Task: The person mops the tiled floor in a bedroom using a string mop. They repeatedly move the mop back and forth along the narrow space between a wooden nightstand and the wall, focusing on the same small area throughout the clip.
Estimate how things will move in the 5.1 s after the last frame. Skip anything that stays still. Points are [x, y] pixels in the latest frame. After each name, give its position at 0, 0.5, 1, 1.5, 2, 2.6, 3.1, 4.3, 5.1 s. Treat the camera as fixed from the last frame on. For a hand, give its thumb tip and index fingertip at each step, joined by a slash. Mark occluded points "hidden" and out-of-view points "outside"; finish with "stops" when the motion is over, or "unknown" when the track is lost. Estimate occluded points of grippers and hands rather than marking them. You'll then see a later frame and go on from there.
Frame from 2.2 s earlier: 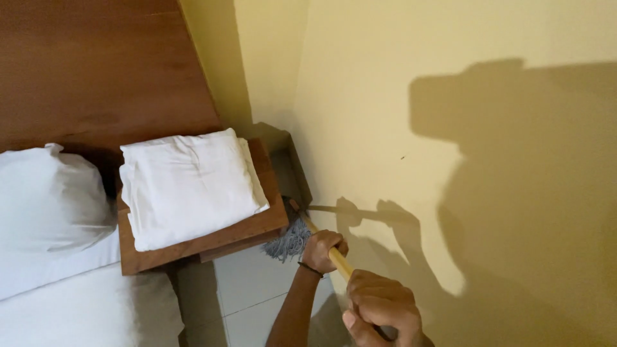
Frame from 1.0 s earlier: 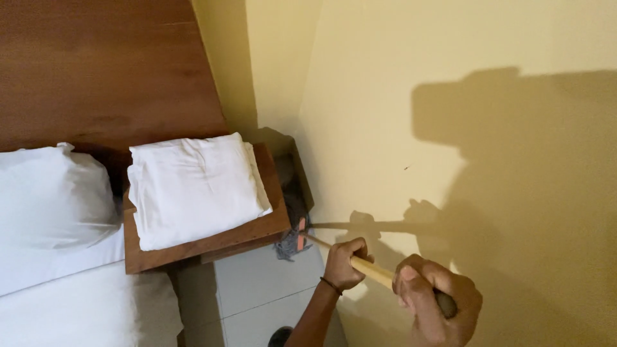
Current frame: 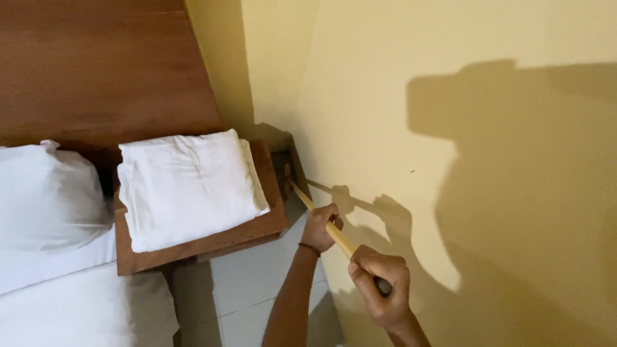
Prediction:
string mop with wooden handle: [306, 200] [330, 302] outside outside outside outside outside outside outside
left hand: [340, 224]/[335, 224] [371, 293]/[364, 300] [379, 335]/[379, 340] outside outside outside [371, 343]/outside outside outside
right hand: [353, 273]/[367, 290] outside outside outside outside outside outside outside outside

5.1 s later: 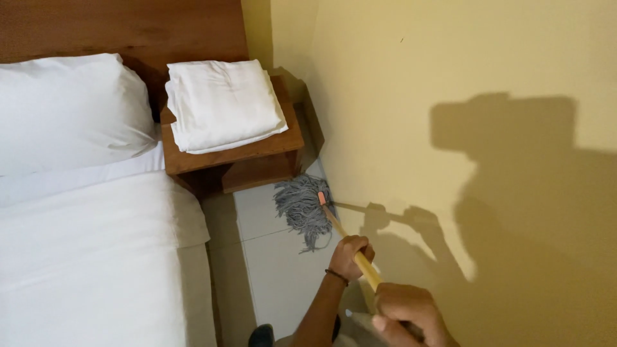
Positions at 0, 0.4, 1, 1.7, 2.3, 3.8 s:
string mop with wooden handle: [338, 227] [298, 225] [289, 259] [334, 169] [318, 112] [316, 102]
left hand: [370, 253]/[364, 258] [336, 241]/[332, 244] [334, 257]/[331, 263] [366, 200]/[358, 204] [345, 152]/[338, 155] [344, 136]/[341, 141]
right hand: [371, 322]/[399, 333] [373, 289]/[386, 304] [395, 281]/[390, 293] [366, 216]/[389, 227] [340, 135]/[359, 138] [354, 125]/[373, 130]

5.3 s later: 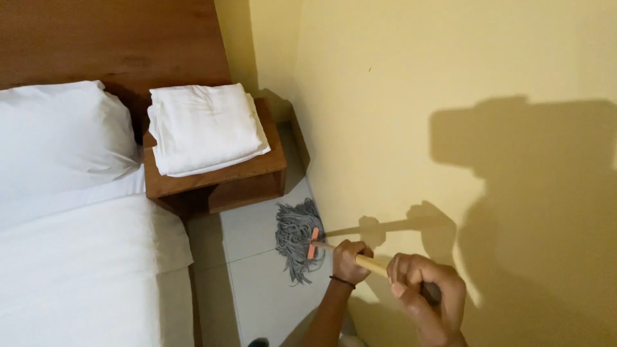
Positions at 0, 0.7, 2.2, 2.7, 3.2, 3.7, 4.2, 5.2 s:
string mop with wooden handle: [328, 247] [275, 251] [331, 243] [309, 303] [225, 308] [246, 309] [327, 296] [205, 274]
left hand: [369, 253]/[365, 260] [330, 262]/[327, 267] [371, 257]/[362, 265] [368, 316]/[363, 313] [291, 311]/[293, 309] [310, 311]/[312, 310] [376, 298]/[372, 298] [264, 273]/[260, 279]
right hand: [398, 291]/[420, 302] [370, 299]/[372, 327] [383, 303]/[394, 327] [402, 331]/outside outside outside outside [290, 317]/outside

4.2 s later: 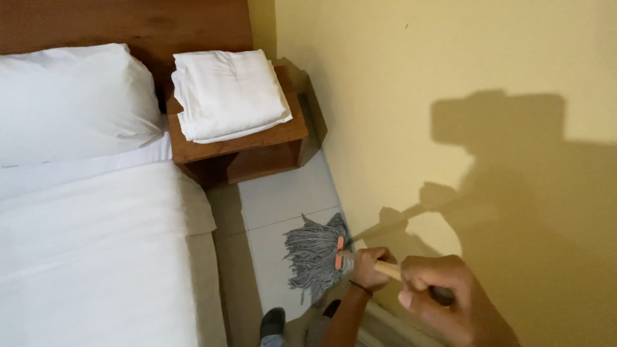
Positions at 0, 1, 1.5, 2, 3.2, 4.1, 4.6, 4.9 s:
string mop with wooden handle: [350, 259] [234, 234] [292, 263] [341, 200] [326, 130] [327, 114] [315, 93] [316, 97]
left hand: [393, 266]/[389, 266] [285, 240]/[281, 245] [351, 262]/[345, 268] [372, 222]/[364, 228] [345, 157]/[342, 168] [358, 145]/[353, 152] [338, 128]/[335, 133] [342, 130]/[337, 134]
right hand: [403, 303]/[439, 310] [326, 265]/[331, 300] [411, 263]/[416, 284] [400, 266]/[425, 280] [364, 184]/[387, 192] [390, 111]/[402, 136] [350, 116]/[362, 125] [364, 118]/[370, 129]

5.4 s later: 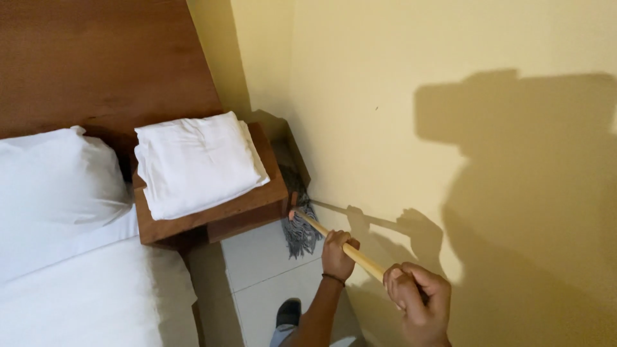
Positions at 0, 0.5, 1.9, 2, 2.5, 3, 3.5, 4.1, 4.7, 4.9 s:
string mop with wooden handle: [317, 226] [331, 282] [300, 185] [301, 194] [294, 165] [299, 158] [305, 204] [297, 178] [293, 163] [302, 191]
left hand: [354, 242]/[350, 250] [359, 282]/[355, 293] [337, 205]/[333, 207] [338, 212]/[338, 211] [324, 190]/[318, 199] [332, 185]/[328, 189] [342, 222]/[335, 229] [333, 203]/[327, 209] [332, 190]/[326, 196] [341, 212]/[337, 219]
right hand: [399, 278]/[404, 302] outside [355, 188]/[365, 209] [354, 190]/[367, 210] [314, 221]/[334, 226] [344, 192]/[344, 203] [348, 248]/[349, 257] [334, 235]/[347, 240] [342, 209]/[338, 218] [360, 243]/[354, 250]

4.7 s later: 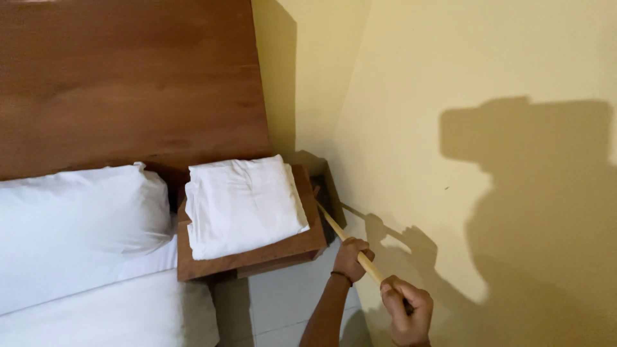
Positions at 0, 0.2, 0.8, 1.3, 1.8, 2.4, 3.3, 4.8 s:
string mop with wooden handle: [335, 226] [342, 259] [351, 298] [333, 234] [363, 309] outside outside outside
left hand: [370, 255]/[363, 261] [380, 283]/[375, 291] [395, 327]/[388, 339] [368, 264]/[362, 268] [409, 335]/[399, 344] outside outside outside
right hand: [388, 292]/[383, 303] [406, 337]/[400, 344] outside [382, 312]/[394, 330] outside outside outside outside

